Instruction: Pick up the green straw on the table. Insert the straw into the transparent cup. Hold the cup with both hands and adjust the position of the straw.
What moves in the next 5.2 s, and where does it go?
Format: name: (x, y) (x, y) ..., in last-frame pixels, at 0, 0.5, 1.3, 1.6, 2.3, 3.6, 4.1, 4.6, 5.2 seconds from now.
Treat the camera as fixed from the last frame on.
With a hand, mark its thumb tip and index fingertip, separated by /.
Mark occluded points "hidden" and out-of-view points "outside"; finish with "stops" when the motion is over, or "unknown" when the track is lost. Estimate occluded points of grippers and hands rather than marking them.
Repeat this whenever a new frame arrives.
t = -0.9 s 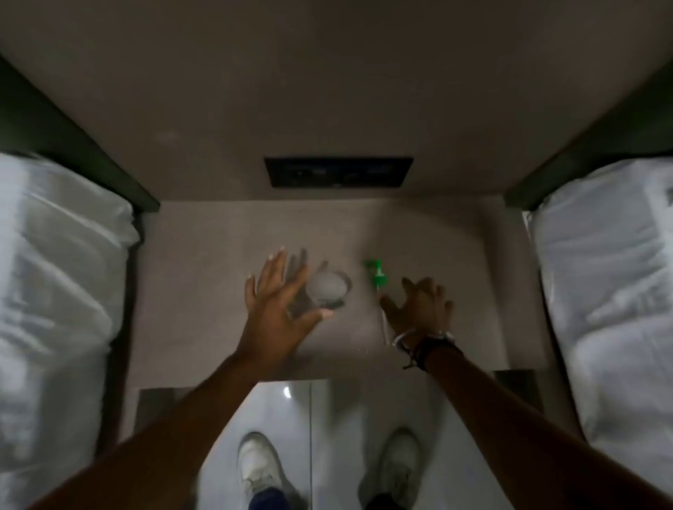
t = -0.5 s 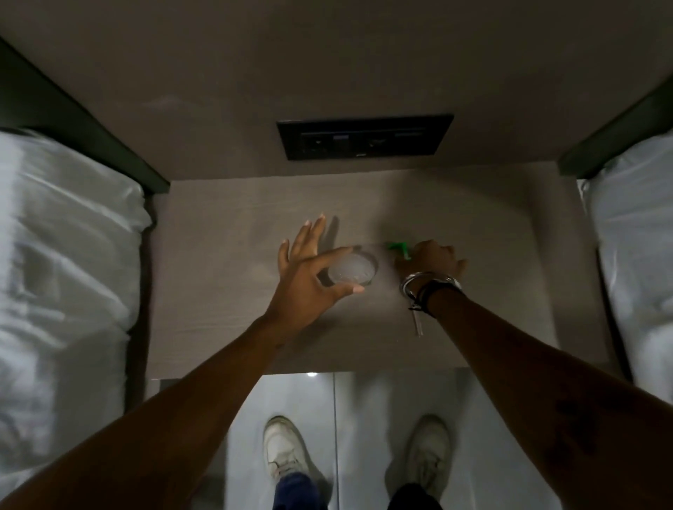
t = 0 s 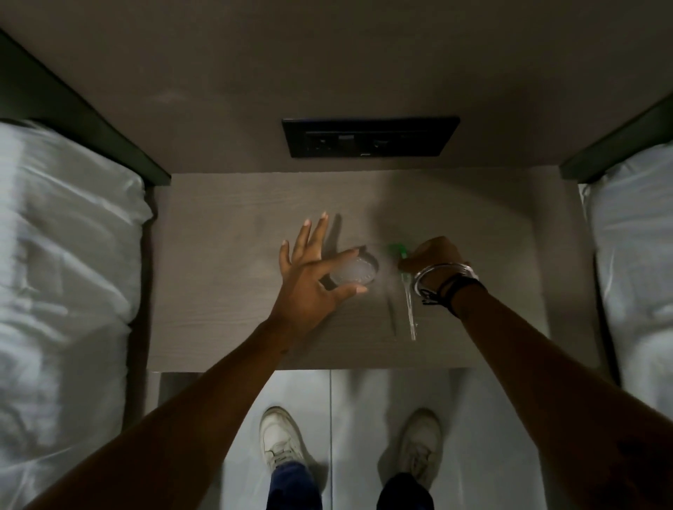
green pump top with clear straw tube: (404, 261) (433, 182) (382, 207) (366, 241) (358, 263) stops
right hand: (395, 260)/(407, 264) (427, 182)/(438, 181) (373, 216)/(391, 206) (361, 251)/(374, 236) (360, 277)/(360, 255) (340, 278)/(352, 248) (352, 278)/(354, 255) (342, 279)/(357, 259) (345, 280)/(356, 242)

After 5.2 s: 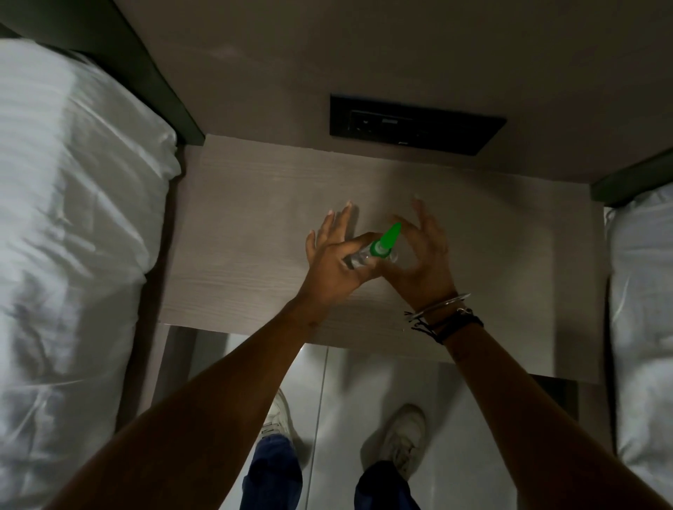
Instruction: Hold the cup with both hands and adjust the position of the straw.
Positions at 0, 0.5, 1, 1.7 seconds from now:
right hand: (370, 260)/(387, 224) (377, 263)/(388, 226) (375, 252)/(375, 233) (387, 244)/(404, 257)

